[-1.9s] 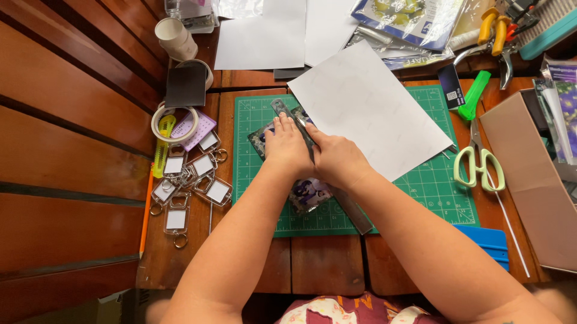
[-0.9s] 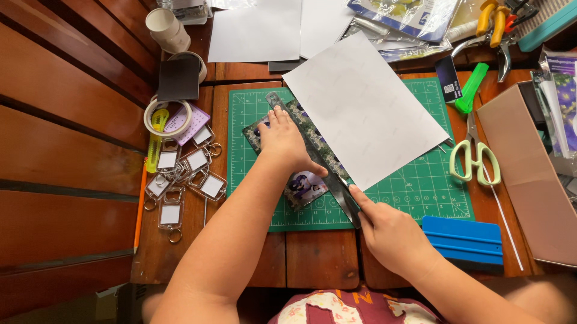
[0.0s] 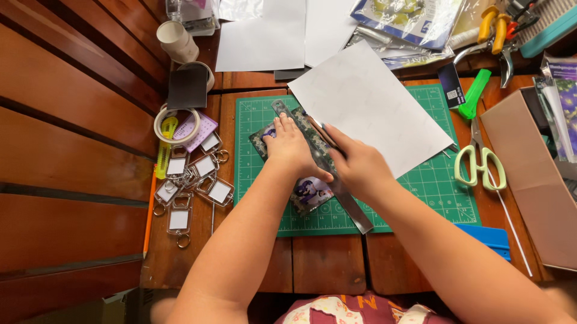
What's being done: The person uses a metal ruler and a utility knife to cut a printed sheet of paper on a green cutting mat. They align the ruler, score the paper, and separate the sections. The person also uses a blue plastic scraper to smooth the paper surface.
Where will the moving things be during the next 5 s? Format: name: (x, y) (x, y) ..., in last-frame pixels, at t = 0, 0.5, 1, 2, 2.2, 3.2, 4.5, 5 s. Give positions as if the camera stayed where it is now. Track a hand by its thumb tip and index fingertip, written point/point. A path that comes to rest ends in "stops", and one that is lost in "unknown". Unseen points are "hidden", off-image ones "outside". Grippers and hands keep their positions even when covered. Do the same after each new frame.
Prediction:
utility knife: (328, 140) (303, 128) (302, 128) (301, 127) (301, 128) (317, 147) (363, 208) (368, 219)
left hand: (333, 181)/(290, 120) (311, 144)/(292, 120) (308, 143)/(293, 120) (309, 142)/(293, 119) (312, 142)/(294, 119) (320, 168)/(290, 122) (334, 182)/(289, 118) (334, 183)/(289, 118)
right hand: (330, 153)/(326, 126) (307, 136)/(303, 116) (305, 137)/(301, 116) (304, 136)/(299, 117) (306, 135)/(299, 116) (321, 155)/(313, 136) (366, 223)/(357, 193) (376, 235)/(366, 202)

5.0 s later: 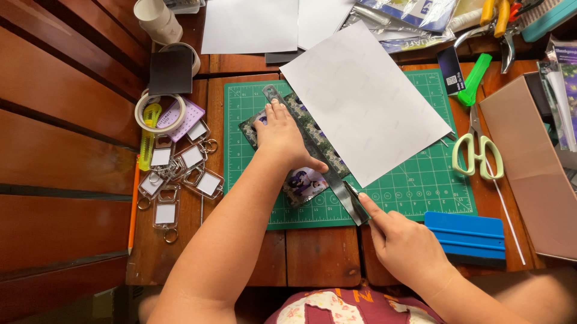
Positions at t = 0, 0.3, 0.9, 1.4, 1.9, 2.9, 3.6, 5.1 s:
utility knife: (364, 210) (364, 172) (295, 113) (295, 112) (300, 117) (340, 169) (356, 193) (298, 111)
left hand: (329, 172)/(281, 104) (328, 172)/(281, 105) (312, 148)/(284, 105) (325, 171)/(284, 107) (315, 163)/(282, 106) (329, 171)/(283, 107) (329, 171)/(282, 106) (320, 164)/(283, 107)
right hand: (373, 225)/(362, 192) (365, 183)/(355, 153) (300, 121)/(294, 101) (298, 118)/(291, 100) (305, 125)/(297, 107) (346, 178)/(334, 153) (360, 202)/(349, 174) (300, 118)/(295, 96)

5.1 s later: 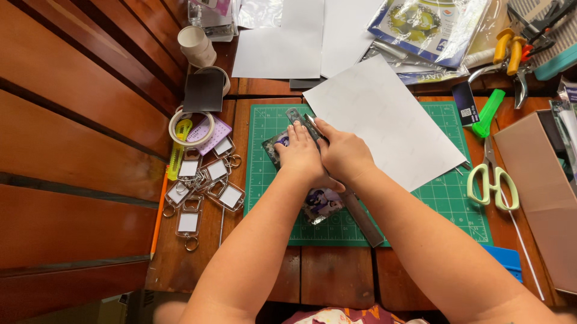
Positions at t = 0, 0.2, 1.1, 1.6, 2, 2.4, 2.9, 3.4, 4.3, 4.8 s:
metal ruler: (334, 177) (335, 176) (333, 176) (332, 175) (333, 175) (334, 175) (334, 176) (332, 175) (313, 202) (291, 195)
utility knife: (318, 133) (315, 132) (331, 155) (356, 191) (374, 216) (411, 227) (494, 198) (504, 181) (500, 189) (500, 189)
printed photo sheet: (306, 180) (306, 180) (306, 180) (306, 180) (306, 180) (306, 180) (305, 178) (307, 178) (304, 197) (300, 195)
blue plastic scraper: (504, 260) (504, 260) (504, 260) (504, 260) (504, 260) (504, 260) (504, 260) (504, 260) (485, 281) (356, 250)
left hand: (338, 185)/(305, 129) (333, 174)/(306, 128) (327, 178)/(304, 129) (345, 191)/(304, 129) (345, 192)/(304, 127) (345, 192)/(302, 125) (346, 178)/(301, 127) (340, 175)/(298, 125) (321, 203)/(294, 150) (296, 195)/(285, 154)
right hand: (320, 141)/(316, 120) (319, 141)/(314, 122) (335, 162)/(328, 143) (362, 201)/(351, 177) (377, 227)/(367, 199) (411, 242)/(405, 212) (498, 211)/(500, 187) (484, 203)/(492, 181) (463, 289)/(475, 251) (354, 252)/(338, 253)

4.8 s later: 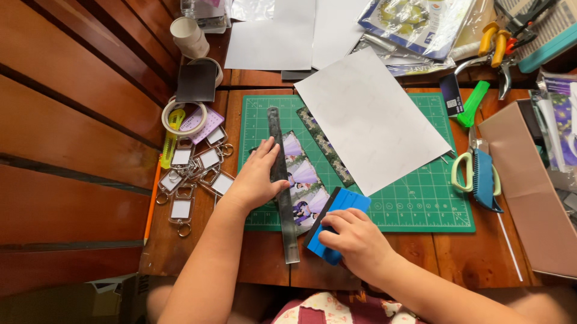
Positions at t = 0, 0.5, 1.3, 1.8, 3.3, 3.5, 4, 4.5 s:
blue plastic scraper: (337, 223) (315, 203) (297, 163) (320, 148) (328, 115) (329, 119) (321, 109) (320, 106)
left hand: (288, 185)/(278, 144) (285, 189)/(278, 145) (278, 178)/(278, 145) (279, 166)/(279, 146) (298, 112)/(317, 116) (298, 109)/(314, 115) (294, 96)/(311, 108) (286, 95)/(311, 105)
right hand: (344, 238)/(328, 239) (332, 217)/(320, 213) (320, 175)/(309, 171) (340, 157)/(321, 160) (320, 123)/(319, 128) (324, 127)/(322, 133) (318, 118)/(315, 123) (316, 113)/(315, 119)

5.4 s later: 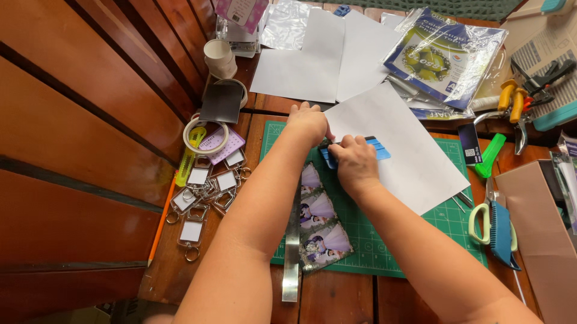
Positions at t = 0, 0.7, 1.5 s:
narrow printed paper strip: (343, 180) (346, 173) (365, 189)
blue plastic scraper: (355, 153) (386, 187) (453, 262)
left hand: (321, 132)/(330, 138) (328, 134)/(328, 138) (360, 98)/(355, 78)
right hand: (338, 152)/(334, 156) (371, 191)/(364, 193) (457, 269)/(450, 240)

